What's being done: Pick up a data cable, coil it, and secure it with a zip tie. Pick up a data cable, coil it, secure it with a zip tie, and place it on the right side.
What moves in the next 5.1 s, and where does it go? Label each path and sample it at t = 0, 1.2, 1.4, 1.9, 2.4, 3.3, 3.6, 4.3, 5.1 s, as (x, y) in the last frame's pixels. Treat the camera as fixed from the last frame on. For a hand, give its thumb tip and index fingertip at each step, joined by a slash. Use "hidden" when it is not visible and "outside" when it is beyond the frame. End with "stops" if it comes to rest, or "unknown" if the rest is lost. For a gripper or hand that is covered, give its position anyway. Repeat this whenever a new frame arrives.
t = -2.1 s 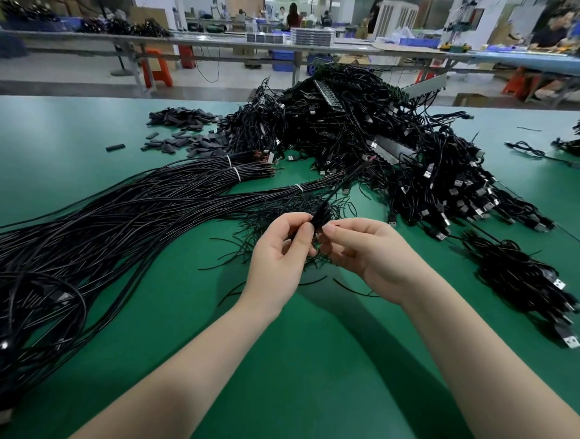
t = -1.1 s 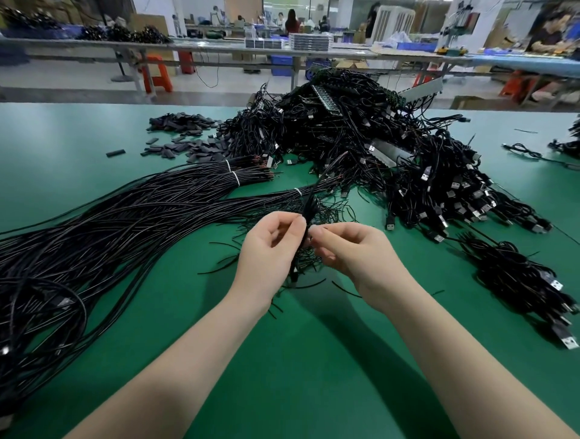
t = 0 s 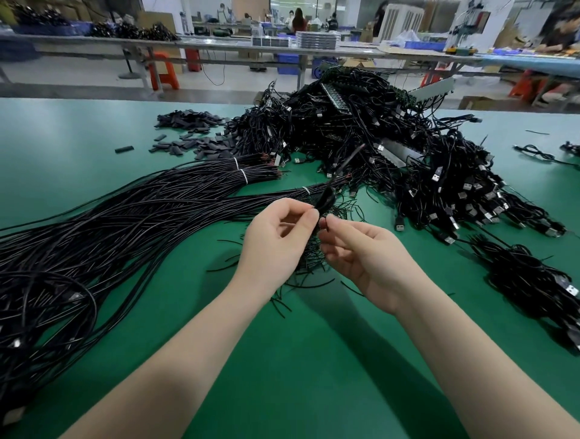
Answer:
black USB cable: (321, 215) (315, 242) (317, 235) (314, 243) (320, 248) (514, 257) hidden hidden hidden
black USB cable: hidden hidden hidden hidden hidden hidden hidden (154, 76) (217, 142)
left hand: (315, 210)/(319, 212) (312, 220)/(317, 224) (316, 220)/(319, 216) (321, 211)/(327, 236) (327, 222)/(336, 232) (221, 208)/(220, 186) (167, 226)/(164, 224) (130, 60)/(135, 68) (133, 201)/(142, 214)
right hand: (327, 220)/(318, 226) (325, 221)/(322, 224) (321, 227)/(319, 230) (333, 231)/(330, 227) (323, 232)/(329, 221) (527, 250)/(539, 259) (467, 242)/(485, 221) (326, 251)/(333, 212) (328, 40)/(316, 46)

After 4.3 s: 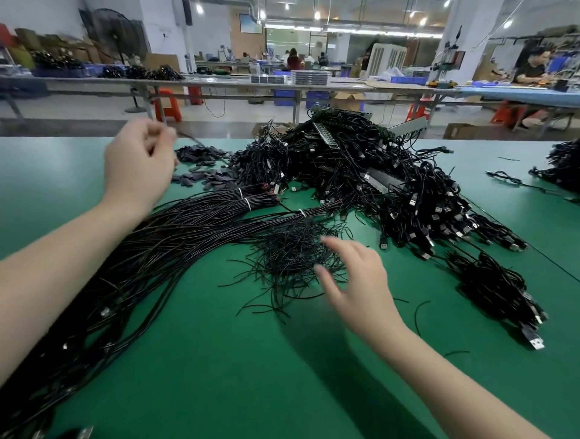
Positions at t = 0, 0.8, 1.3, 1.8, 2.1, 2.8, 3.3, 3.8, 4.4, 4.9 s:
black USB cable: (184, 136) (231, 184) (275, 125) (299, 223) (314, 251) (297, 241) (310, 225) (305, 254) (292, 204) (295, 209)
left hand: (168, 126)/(170, 131) (172, 230)/(172, 239) (176, 193)/(184, 196) (225, 141)/(250, 138) (296, 168)/(334, 177) (299, 179)/(321, 198) (316, 193)/(340, 200) (343, 223)/(349, 263) (310, 180)/(313, 208) (290, 174)/(324, 181)
right hand: (316, 266)/(321, 235) (313, 109)/(304, 112) outside (509, 348)/(445, 294) (324, 263)/(319, 249) (303, 259)/(302, 280) (336, 212)/(326, 229) (336, 220)/(356, 247) (322, 236)/(350, 258) (305, 230)/(301, 254)

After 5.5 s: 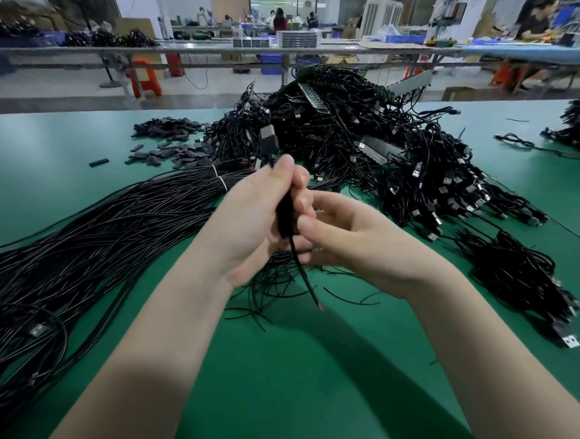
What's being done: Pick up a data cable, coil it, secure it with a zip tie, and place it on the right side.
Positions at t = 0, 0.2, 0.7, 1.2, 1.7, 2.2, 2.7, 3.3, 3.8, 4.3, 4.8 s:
black USB cable: (285, 213) (297, 209) (294, 214) (305, 268) (247, 249) (273, 264) (281, 278) (283, 277) (296, 288) (306, 262) (276, 265)
black twist tie: hidden hidden hidden hidden hidden (294, 289) (284, 283) (283, 276) (307, 285) (307, 271) (275, 277)
left hand: (288, 153)/(303, 181) (305, 163)/(323, 192) (292, 182)/(302, 212) (310, 269)/(297, 249) (242, 255)/(242, 275) (266, 272)/(258, 288) (279, 283)/(277, 288) (280, 281)/(281, 284) (292, 288)/(286, 288) (298, 269)/(311, 289) (265, 270)/(281, 290)
right hand: (288, 236)/(288, 225) (281, 226)/(307, 234) (297, 220)/(289, 223) (299, 265)/(311, 287) (294, 270)/(300, 257) (289, 285)/(298, 281) (290, 281)/(286, 282) (287, 275)/(283, 271) (299, 272)/(296, 269) (307, 269)/(314, 278) (276, 282)/(278, 282)

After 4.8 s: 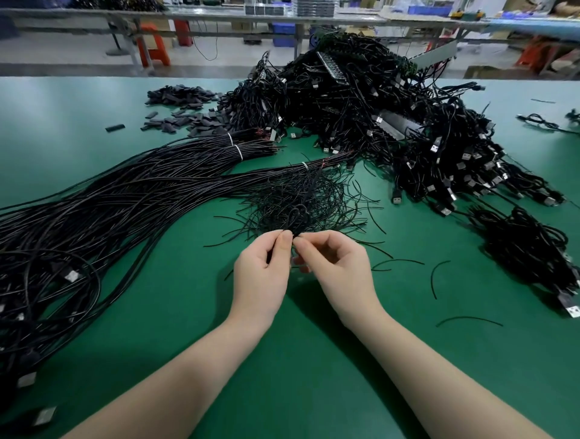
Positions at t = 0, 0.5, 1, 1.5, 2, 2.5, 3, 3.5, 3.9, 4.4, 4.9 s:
black USB cable: (295, 226) (302, 232) (315, 250) (298, 256) (302, 246) (298, 259) (300, 250) (303, 255) (303, 250) (302, 253) (304, 245)
black twist tie: (295, 238) (301, 241) (328, 251) (310, 241) (309, 240) (309, 244) (308, 242) (314, 242) stops
left hand: (284, 232)/(300, 250) (292, 237)/(304, 236) (326, 249)/(327, 244) (310, 234)/(312, 247) (305, 240)/(313, 234) (308, 238)/(315, 257) (304, 241)/(309, 234) (310, 240)/(316, 245) (308, 241)/(314, 233) (308, 233)/(320, 244) (305, 238)/(314, 227)
right hand: (295, 243)/(297, 242) (300, 245)/(303, 243) (323, 254)/(329, 256) (321, 241)/(319, 245) (308, 241)/(308, 254) (324, 244)/(318, 248) (312, 243)/(305, 250) (319, 247)/(320, 252) (316, 229)/(312, 250) (323, 241)/(321, 248) (313, 228)/(308, 245)

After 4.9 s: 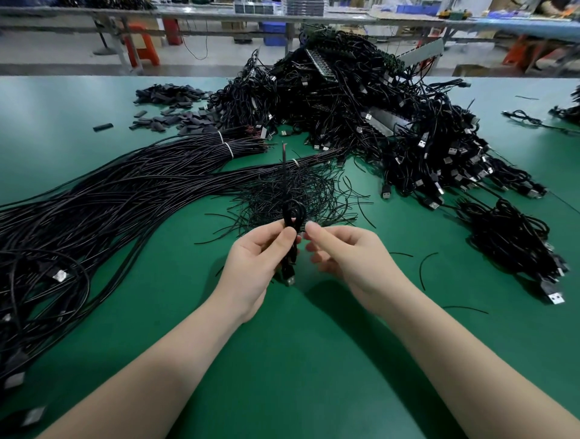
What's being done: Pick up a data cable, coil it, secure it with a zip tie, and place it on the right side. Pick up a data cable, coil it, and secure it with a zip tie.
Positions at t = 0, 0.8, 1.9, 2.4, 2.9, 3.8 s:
black USB cable: (293, 240) (291, 255) (366, 205) hidden hidden hidden
left hand: (293, 232)/(303, 222) (294, 233)/(309, 237) (307, 235)/(315, 224) unknown
right hand: (301, 222)/(297, 240) (321, 236)/(304, 228) (359, 188)/(357, 183) unknown

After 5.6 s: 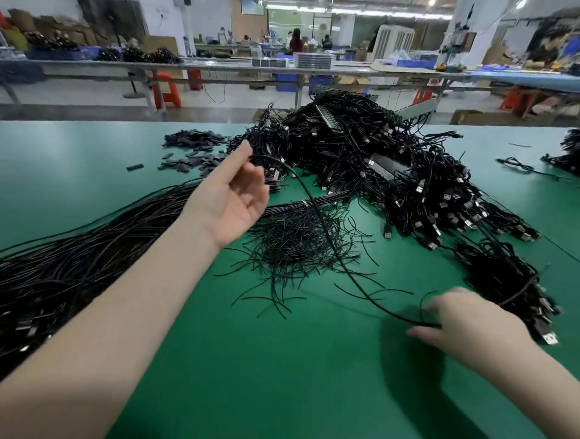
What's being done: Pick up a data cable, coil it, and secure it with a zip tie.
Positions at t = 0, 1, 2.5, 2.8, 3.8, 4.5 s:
black USB cable: (326, 231) (310, 240) (321, 220) (318, 191) (333, 202) (333, 267)
left hand: (251, 146)/(248, 167) (343, 195)/(354, 238) (334, 190)/(350, 217) (314, 147)/(353, 158) (336, 176)/(348, 198) (337, 267)/(321, 256)
right hand: (401, 337)/(422, 321) (325, 240)/(355, 257) (350, 201)/(332, 213) (327, 211)/(332, 252) (318, 206)/(327, 213) (327, 259)/(338, 278)

